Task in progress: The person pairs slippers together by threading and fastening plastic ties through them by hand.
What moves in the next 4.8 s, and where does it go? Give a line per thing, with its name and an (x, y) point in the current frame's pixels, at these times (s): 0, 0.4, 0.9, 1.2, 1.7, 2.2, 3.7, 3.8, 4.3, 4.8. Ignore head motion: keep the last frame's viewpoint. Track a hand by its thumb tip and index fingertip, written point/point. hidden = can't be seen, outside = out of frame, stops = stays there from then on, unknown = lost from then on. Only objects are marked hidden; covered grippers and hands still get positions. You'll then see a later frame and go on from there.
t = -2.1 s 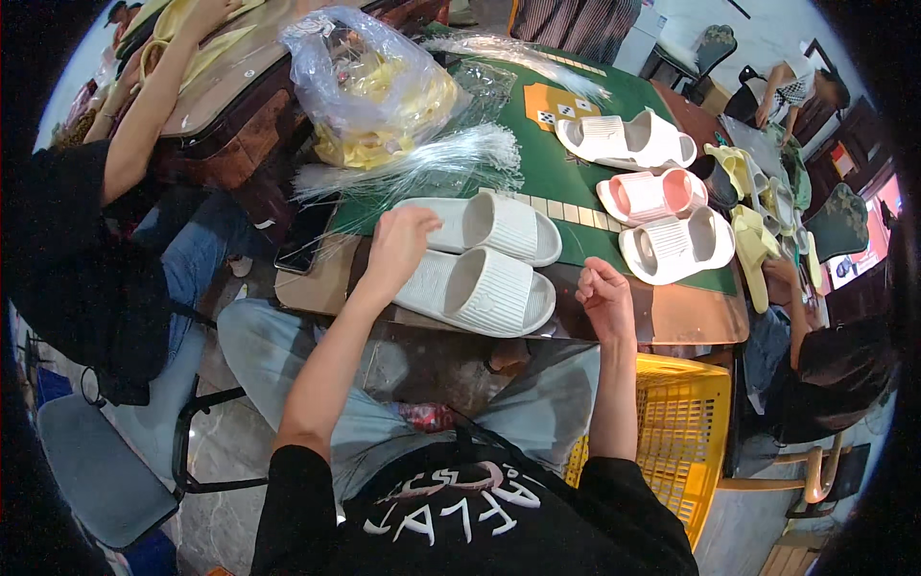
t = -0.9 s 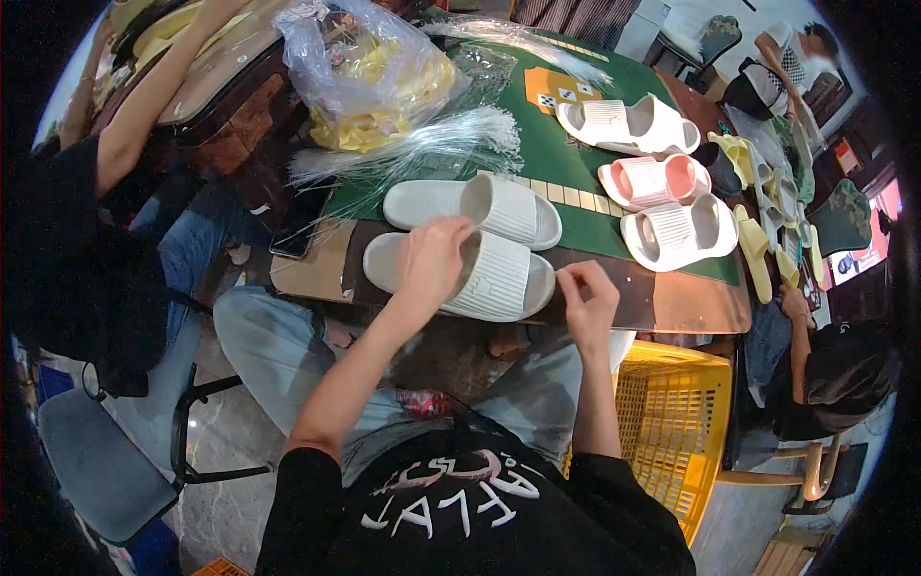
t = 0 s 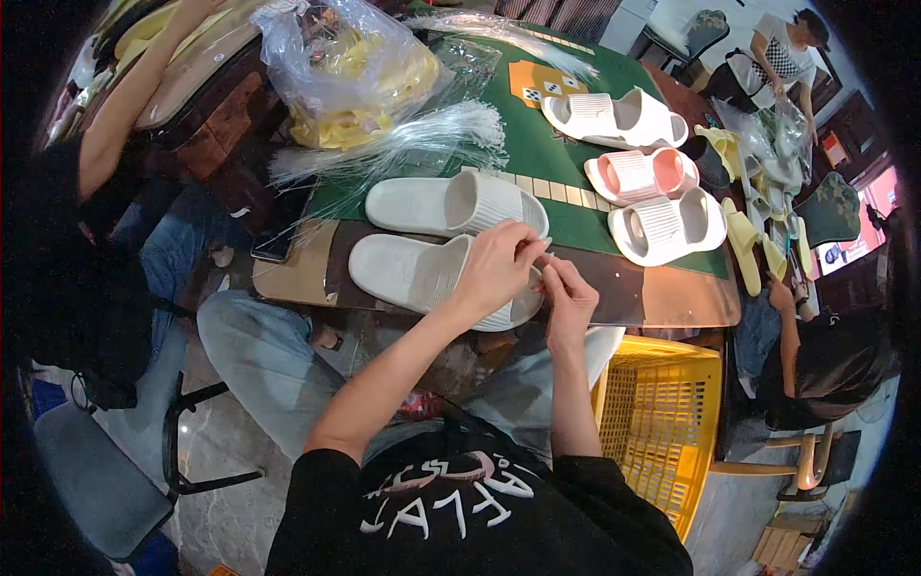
white ribbed slipper: (443, 279) (443, 279) (443, 279) (443, 279) (443, 279) (443, 279) (561, 202) (567, 149) outside (220, 23)
white ribbed slipper: (456, 206) (456, 206) (456, 206) (456, 206) (456, 206) (456, 206) (558, 148) (568, 102) outside outside
right hand: (547, 269)/(542, 257) (541, 271)/(542, 250) (545, 268)/(543, 249) (547, 268)/(543, 251) (545, 266)/(543, 255) (545, 271)/(543, 270) (616, 215)/(650, 184) (628, 176)/(655, 145) outside outside

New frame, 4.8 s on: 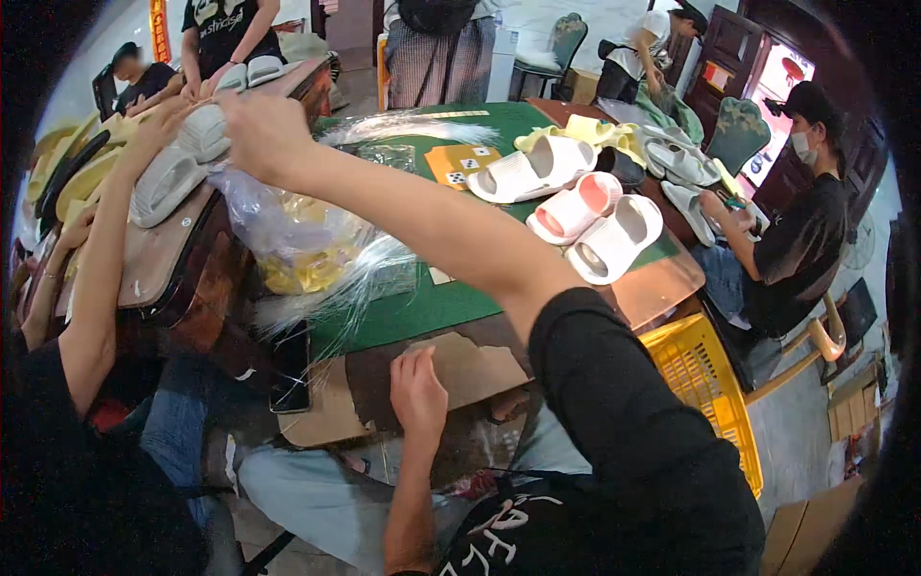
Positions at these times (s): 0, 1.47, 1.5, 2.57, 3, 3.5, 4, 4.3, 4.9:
white ribbed slipper: (625, 233) (559, 310) (565, 308) (545, 350) (535, 347) (499, 356) (495, 359) (474, 369) (466, 374)
white ribbed slipper: (602, 251) (497, 348) (501, 345) (477, 318) (470, 308) (464, 298) (467, 299) (457, 308) (453, 312)
left hand: (428, 365)/(430, 349) (557, 364)/(547, 338) (553, 366)/(543, 342) (476, 350)/(471, 322) (492, 336)/(490, 312) (450, 327)/(461, 314) (452, 325)/(452, 305) (451, 336)/(461, 321) (458, 335)/(461, 324)
right hand: (243, 145)/(240, 110) (592, 257)/(599, 245) (584, 263)/(591, 252) (564, 285)/(565, 277) (544, 286)/(545, 279) (550, 282)/(552, 267) (537, 302)/(529, 306) (556, 272)/(540, 282) (466, 265)/(473, 261)

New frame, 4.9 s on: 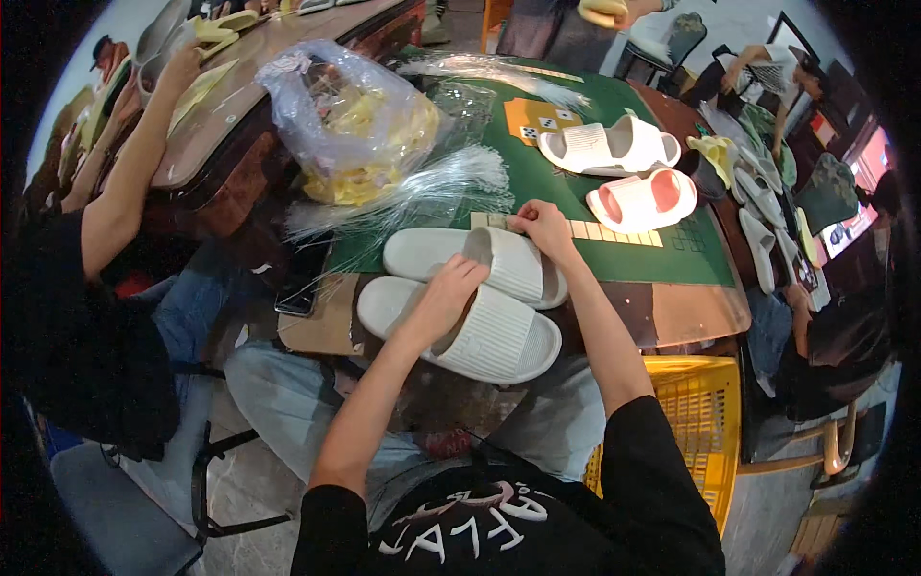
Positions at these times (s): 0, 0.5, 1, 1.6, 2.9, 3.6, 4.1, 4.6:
white ribbed slipper: (478, 264) (468, 257) (467, 257) (467, 260) (456, 274) stops
thin clear plastic tie: hidden (505, 200) (517, 206) (654, 257) (541, 327) (573, 311) (604, 294) (467, 298)
left hand: (475, 289)/(482, 278) (477, 281)/(483, 272) (476, 282)/(480, 272) (484, 280)/(487, 270) (470, 322)/(468, 322) (440, 300)/(445, 293) (351, 258)/(384, 235) (457, 255)/(457, 257)
right hand: (511, 223)/(521, 220) (507, 202)/(513, 199) (526, 196)/(526, 204) (675, 251)/(664, 253) (546, 329)/(549, 308) (591, 312)/(594, 296) (625, 292)/(614, 288) (597, 264)/(586, 263)

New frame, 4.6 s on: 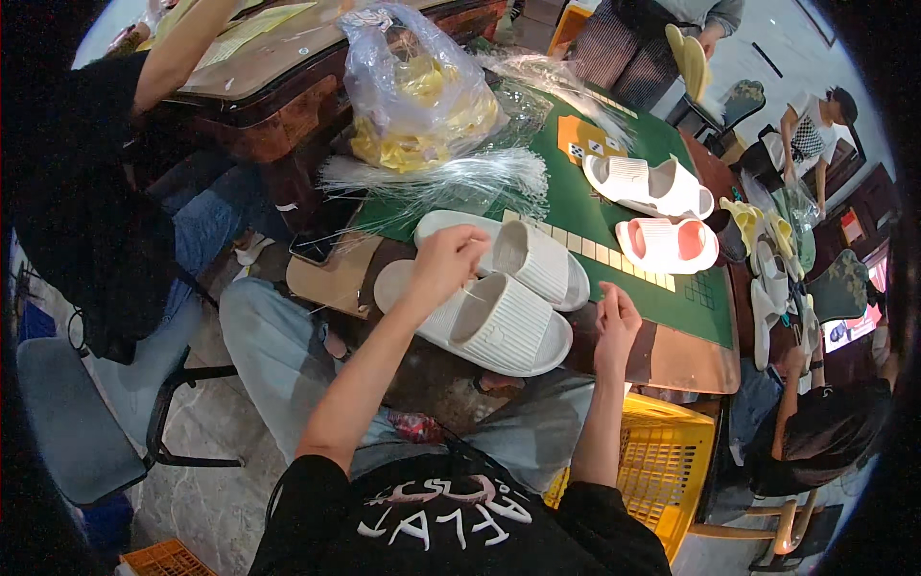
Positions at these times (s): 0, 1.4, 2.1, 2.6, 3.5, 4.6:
thin clear plastic tie: (482, 288) (586, 275) (585, 279) (584, 275) (586, 277) (589, 268)
left hand: (485, 244)/(484, 246) (582, 276)/(576, 279) (578, 270)/(580, 256) (580, 271)/(584, 256) (579, 274)/(587, 259) (579, 294)/(585, 268)
right hand: (613, 290)/(602, 286) (582, 282)/(581, 284) (598, 282)/(593, 277) (596, 281)/(585, 284) stops

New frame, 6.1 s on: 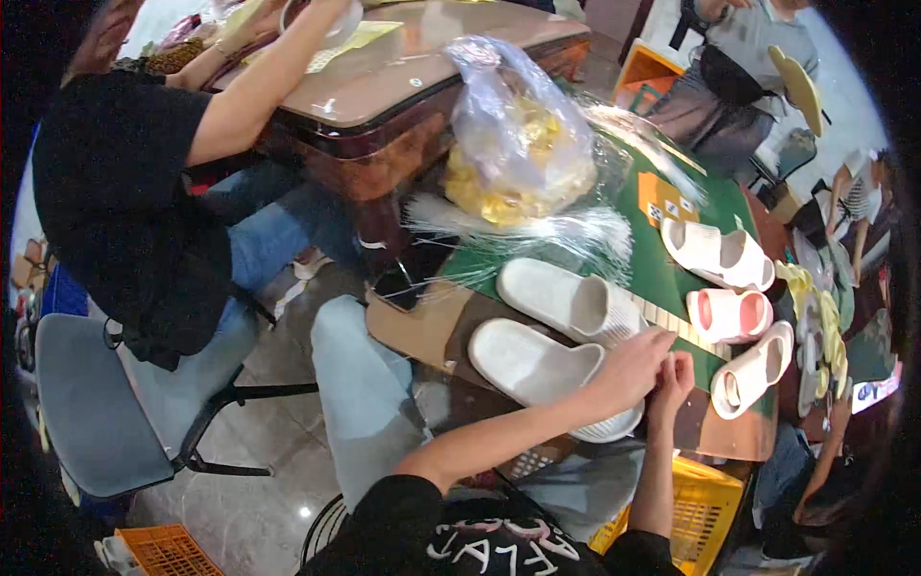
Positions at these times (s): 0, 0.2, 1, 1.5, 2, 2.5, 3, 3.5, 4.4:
white ribbed slipper: (554, 377) (554, 377) (638, 399) (605, 121) (443, 39) (443, 39) (443, 39) (443, 39) hidden
white ribbed slipper: (573, 304) (573, 304) (670, 326) (616, 64) (466, 11) (466, 11) (466, 11) (466, 11) hidden
white ribbed slipper: (760, 363) (760, 363) (760, 363) (760, 363) (760, 363) (760, 363) (766, 367) (765, 361) (645, 399)
white ribbed slipper: (741, 383) (741, 383) (741, 383) (741, 383) (741, 383) (741, 383) (741, 387) (729, 403) (572, 372)
thin clear plastic tie: (671, 347) (623, 354) hidden hidden hidden hidden hidden hidden hidden
left hand: (655, 362)/(668, 338) (601, 380)/(618, 351) (581, 394)/(587, 370) (540, 385)/(561, 361) (550, 380)/(563, 356) (537, 386)/(559, 369) (541, 388)/(558, 377) (544, 391)/(564, 379) (575, 446)/(595, 421)
right hand: (670, 355)/(668, 363) (660, 357)/(669, 347) (708, 400)/(719, 372) (704, 160)/(703, 125) (544, 22)/(549, 2) (746, 319)/(750, 314) (764, 372)/(757, 386) (765, 389)/(759, 375) (693, 380)/(689, 375)

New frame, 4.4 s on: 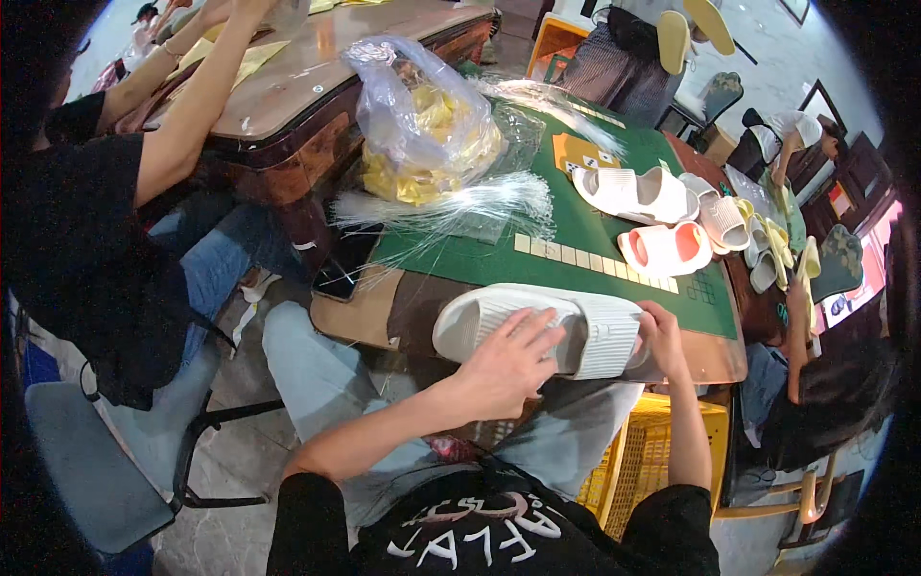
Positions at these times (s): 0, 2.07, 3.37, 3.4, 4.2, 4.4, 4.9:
white ribbed slipper: (583, 334) (494, 338) stops
white ribbed slipper: (507, 324) (489, 259) (503, 265) (507, 266) (499, 269) (509, 270) (509, 270)
thin clear plastic tie: hidden (607, 229) (563, 267) (567, 268) (563, 282) (595, 267) (609, 281)
left hand: (531, 396)/(542, 367) (501, 310)/(505, 291) (491, 260)/(483, 265) (500, 260)/(493, 264) (519, 270)/(518, 269) (497, 263)/(497, 264) (472, 249)/(483, 235)
right hand: (638, 315)/(633, 311) (625, 224)/(618, 229) (576, 289)/(571, 275) (574, 291)/(569, 275) (569, 287)/(566, 288) (610, 276)/(606, 268) (628, 290)/(624, 277)

